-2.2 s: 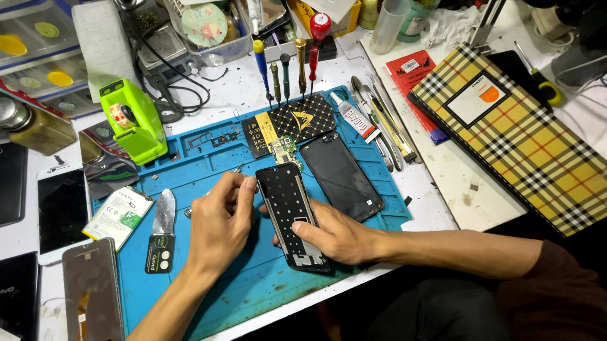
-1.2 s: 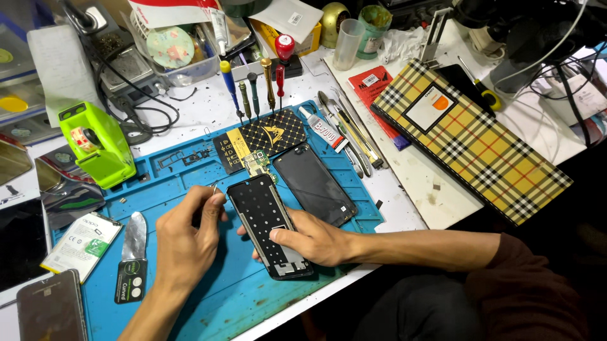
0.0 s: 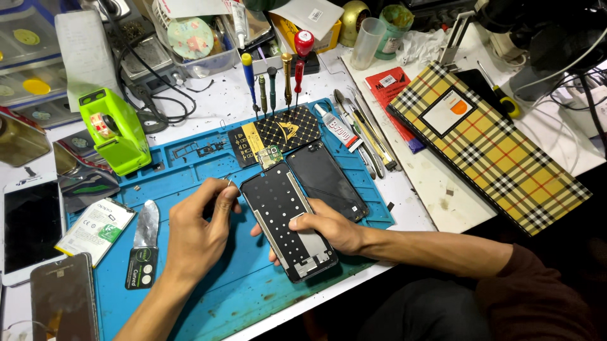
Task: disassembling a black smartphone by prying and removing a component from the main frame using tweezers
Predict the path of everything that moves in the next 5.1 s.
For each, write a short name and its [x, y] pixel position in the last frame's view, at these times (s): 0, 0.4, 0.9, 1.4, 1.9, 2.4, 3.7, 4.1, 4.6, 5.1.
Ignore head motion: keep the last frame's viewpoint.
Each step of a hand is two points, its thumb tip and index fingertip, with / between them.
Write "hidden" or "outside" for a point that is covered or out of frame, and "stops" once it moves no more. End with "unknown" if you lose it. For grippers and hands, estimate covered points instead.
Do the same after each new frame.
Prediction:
curved metal tweezers: [231, 185] [229, 182] hidden hidden hidden hidden hidden hidden hidden [212, 212]
left hand: [228, 185]/[237, 200] [232, 192]/[237, 199] [229, 189]/[236, 204] [228, 189]/[236, 207] [229, 190]/[237, 207] [226, 188]/[235, 204] [233, 198]/[239, 200] [238, 197]/[231, 204] [224, 194]/[221, 202] [202, 188]/[196, 186]
right hand: [287, 225]/[262, 230] [286, 222]/[257, 228] [286, 228]/[263, 234] [286, 233]/[264, 238] [289, 235]/[266, 242] [286, 229]/[264, 236] [284, 232]/[262, 237] [286, 232]/[259, 239] [290, 221]/[268, 236] [306, 194]/[262, 242]

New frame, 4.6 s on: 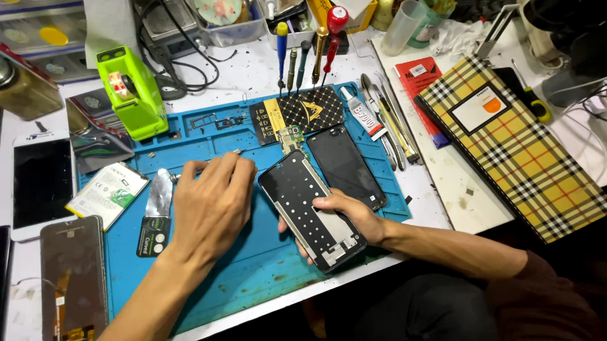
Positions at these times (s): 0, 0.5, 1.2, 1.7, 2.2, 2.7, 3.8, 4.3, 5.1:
black smartphone frame: [311, 210] [316, 208] [324, 212] [324, 212] [325, 213] [326, 214] [329, 214] stops
curved metal tweezers: hidden [234, 183] [273, 181] [275, 181] stops
left hand: [247, 167]/[243, 174] [226, 158]/[219, 155] [272, 187]/[275, 184] [278, 191]/[275, 186] [277, 192]/[275, 188] [278, 191]/[278, 187] [276, 189]/[277, 185] stops
right hand: [311, 200]/[287, 214] [332, 174]/[281, 219] [348, 160]/[290, 208] [344, 170]/[283, 162] [343, 170]/[283, 163] [342, 171]/[282, 167] [344, 170]/[288, 188] [344, 169]/[289, 188] [336, 171]/[309, 235]

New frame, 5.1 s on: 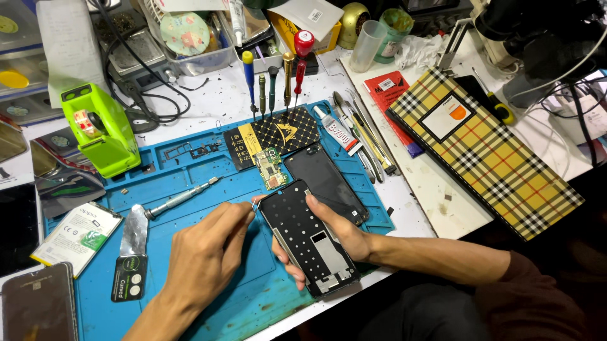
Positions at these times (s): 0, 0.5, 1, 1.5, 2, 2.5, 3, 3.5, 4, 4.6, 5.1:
right hand: [309, 194]/[288, 262] [311, 194]/[286, 263] [314, 194]/[288, 265] [314, 198]/[259, 213] [315, 192]/[257, 196] [316, 191]/[257, 196] [315, 194]/[257, 198] [317, 191]/[257, 205] [314, 190]/[288, 265] [312, 186]/[289, 262] [311, 193]/[286, 267]

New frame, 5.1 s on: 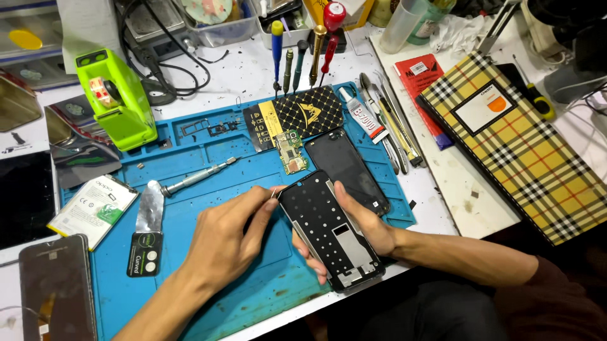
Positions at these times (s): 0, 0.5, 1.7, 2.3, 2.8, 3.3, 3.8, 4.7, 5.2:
left hand: [272, 206]/[280, 199] [273, 205]/[264, 218] [275, 207]/[270, 213] [272, 206]/[277, 202] [273, 209]/[282, 202] [273, 211]/[277, 207] [271, 205]/[273, 203] [270, 208]/[271, 208] [274, 210]/[276, 207]
right hand: [339, 184]/[308, 259] [341, 183]/[286, 208] [341, 179]/[309, 256] [340, 177]/[311, 257] [343, 183]/[301, 256] [344, 182]/[302, 252] [343, 178]/[277, 187] [343, 184]/[275, 188] [342, 187]/[278, 201]

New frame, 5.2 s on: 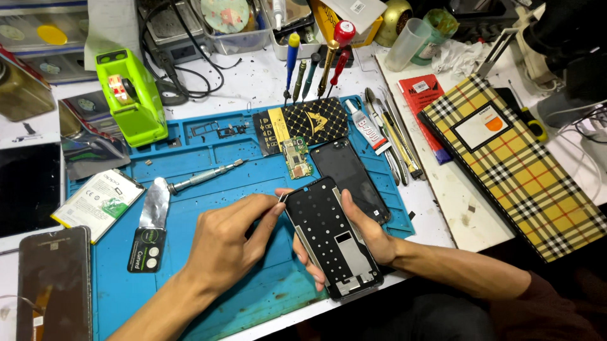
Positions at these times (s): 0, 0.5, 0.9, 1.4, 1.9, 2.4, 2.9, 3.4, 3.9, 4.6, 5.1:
curved metal tweezers: [282, 198] [287, 187] [281, 189] [273, 191] [271, 204] [278, 203] [297, 194] [275, 195] [250, 207] hidden hidden
left hand: [281, 211]/[282, 208] [275, 207]/[277, 210] [275, 207]/[275, 208] [274, 208]/[274, 209] [279, 213]/[279, 214] [280, 210]/[279, 213] [281, 211]/[281, 210] [270, 206]/[272, 206] [263, 204]/[256, 219] [266, 198]/[256, 208] [266, 194]/[248, 209]
right hand: [348, 191]/[283, 202] [342, 189]/[279, 188] [345, 187]/[279, 188] [348, 187]/[280, 189] [348, 195]/[280, 196] [348, 193]/[283, 199] [346, 192]/[301, 252] [352, 194]/[283, 185] [353, 195]/[284, 186] [356, 198]/[285, 187] [356, 202]/[285, 190]

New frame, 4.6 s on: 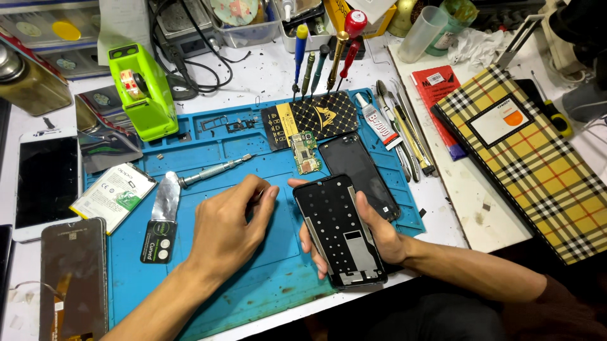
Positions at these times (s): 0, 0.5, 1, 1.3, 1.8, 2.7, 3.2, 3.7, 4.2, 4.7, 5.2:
black smartphone frame: [339, 231] [342, 233] [337, 238] [334, 243] [339, 253] [338, 255] [322, 225] [326, 231] [330, 233] [331, 229] [335, 234]
left hand: [273, 193]/[263, 202] [273, 189]/[255, 204] [282, 197]/[285, 191] [285, 204]/[287, 204] [296, 213]/[271, 230] [295, 213]/[288, 216] [265, 193]/[276, 185] [270, 194]/[274, 196] [276, 194]/[275, 208] [271, 197]/[281, 192] [278, 197]/[273, 213]
right hand: [363, 194]/[292, 182] [363, 198]/[292, 185] [349, 197]/[289, 236] [347, 199]/[295, 264] [345, 209]/[301, 279] [340, 221]/[296, 276] [338, 216]/[296, 262] [342, 221]/[305, 268] [344, 218]/[314, 270] [352, 215]/[316, 262] [347, 223]/[316, 269]

